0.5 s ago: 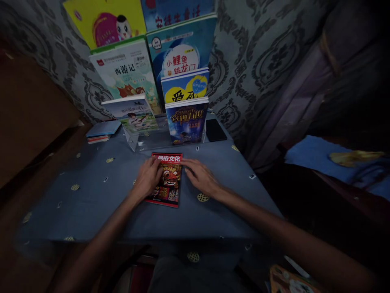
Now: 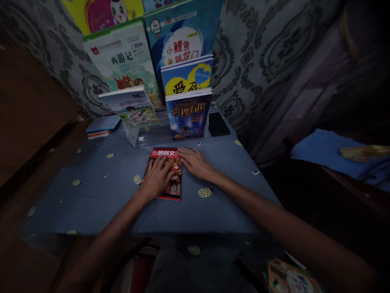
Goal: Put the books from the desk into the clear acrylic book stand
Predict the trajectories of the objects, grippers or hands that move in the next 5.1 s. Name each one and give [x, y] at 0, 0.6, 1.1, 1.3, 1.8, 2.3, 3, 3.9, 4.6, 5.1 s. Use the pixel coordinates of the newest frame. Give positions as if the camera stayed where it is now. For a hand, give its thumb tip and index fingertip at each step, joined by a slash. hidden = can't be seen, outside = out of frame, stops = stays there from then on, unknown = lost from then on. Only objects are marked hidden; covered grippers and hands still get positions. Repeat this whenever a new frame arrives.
red book with lion mask cover: [165, 173] [163, 171] [163, 182] [165, 191] [161, 194] [170, 177] [171, 178] [171, 178] [168, 172] [159, 164]
left hand: [173, 172]/[174, 161] [185, 204]/[185, 184] [180, 245]/[184, 207] [161, 232]/[176, 214] [134, 200]/[141, 193] [150, 164]/[148, 157] [178, 181]/[178, 168] [179, 196]/[172, 175] [165, 182]/[163, 186] [140, 162]/[138, 175]
right hand: [182, 159]/[174, 154] [181, 159]/[175, 155] [186, 190]/[181, 174] [192, 212]/[188, 191] [196, 193]/[187, 189] [183, 157]/[184, 159] [179, 167]/[170, 162] [179, 169]/[175, 163] [182, 153]/[178, 163] [179, 164]/[176, 153]

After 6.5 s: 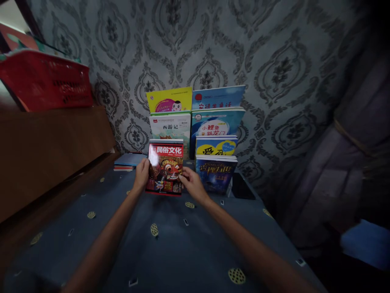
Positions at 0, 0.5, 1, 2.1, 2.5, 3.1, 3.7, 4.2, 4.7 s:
red book with lion mask cover: [165, 168] [166, 143] [168, 152] [168, 156] stops
left hand: [149, 159]/[149, 167] [150, 141]/[153, 143] [152, 148]/[155, 149] [155, 152]/[156, 151] [155, 152]/[155, 151] [154, 153]/[155, 151] [155, 155]/[154, 151] [144, 172]/[145, 168] [139, 169]/[137, 162]
right hand: [177, 175]/[174, 170] [182, 153]/[178, 146] [181, 160]/[178, 156] [180, 165]/[179, 157] [179, 165]/[181, 156] [180, 165]/[181, 155] [179, 168]/[181, 156] [164, 191]/[163, 173] [156, 227]/[146, 210]

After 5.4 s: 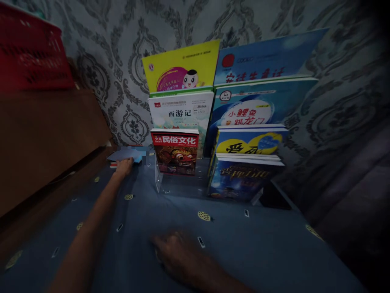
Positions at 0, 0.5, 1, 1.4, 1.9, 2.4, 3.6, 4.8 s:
thin gray-blue notebook: [127, 155] [114, 170] [111, 190] [121, 221] [178, 272] outside [229, 286] [227, 275]
left hand: [129, 166]/[132, 163] [120, 180]/[125, 177] [118, 199]/[124, 199] [134, 233]/[140, 226] outside/[207, 275] [216, 283]/[213, 281] [181, 237]/[183, 222] [205, 261]/[201, 233]

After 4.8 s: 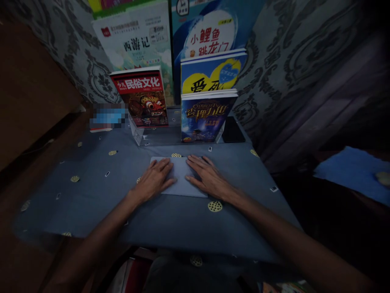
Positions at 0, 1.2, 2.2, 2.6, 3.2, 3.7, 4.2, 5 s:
thin gray-blue notebook: [179, 176] [179, 166] [183, 170] [184, 174] stops
left hand: [175, 181]/[174, 166] [163, 166]/[157, 177] [165, 160]/[160, 169] [164, 160]/[166, 159] [166, 160]/[169, 156] [167, 160]/[169, 156] [166, 160]/[170, 157] [128, 156]/[127, 151]
right hand: [186, 176]/[184, 162] [194, 171]/[193, 170] [197, 172]/[193, 171] [193, 174]/[199, 172] [173, 166]/[164, 155] [196, 157]/[190, 149] stops

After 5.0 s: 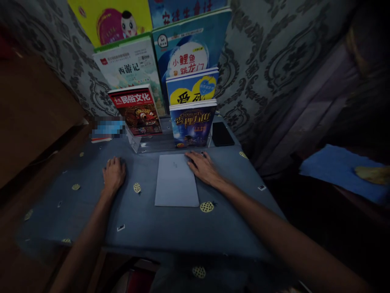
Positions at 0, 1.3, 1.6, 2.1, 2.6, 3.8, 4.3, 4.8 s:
left hand: [125, 163]/[125, 158] [187, 186]/[199, 185] [187, 203]/[203, 202] [184, 209]/[201, 206] [153, 212]/[168, 206] [150, 210]/[162, 205] unknown
right hand: [189, 162]/[183, 155] [194, 159]/[188, 150] [193, 159]/[188, 151] [192, 160]/[187, 153] [192, 161]/[187, 154] [178, 178]/[179, 164] [178, 196]/[176, 178] [181, 194]/[180, 179]

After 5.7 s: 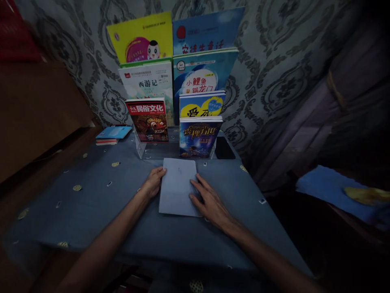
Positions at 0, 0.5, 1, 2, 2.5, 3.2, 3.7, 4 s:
thin gray-blue notebook: [179, 186] [176, 184] [176, 183] [183, 195] stops
right hand: [191, 194]/[189, 181] [188, 180]/[184, 176] [187, 179]/[183, 179] [202, 195]/[190, 193] [168, 182]/[161, 176] [197, 195]/[189, 181] [196, 234]/[184, 215] [196, 230]/[183, 219]

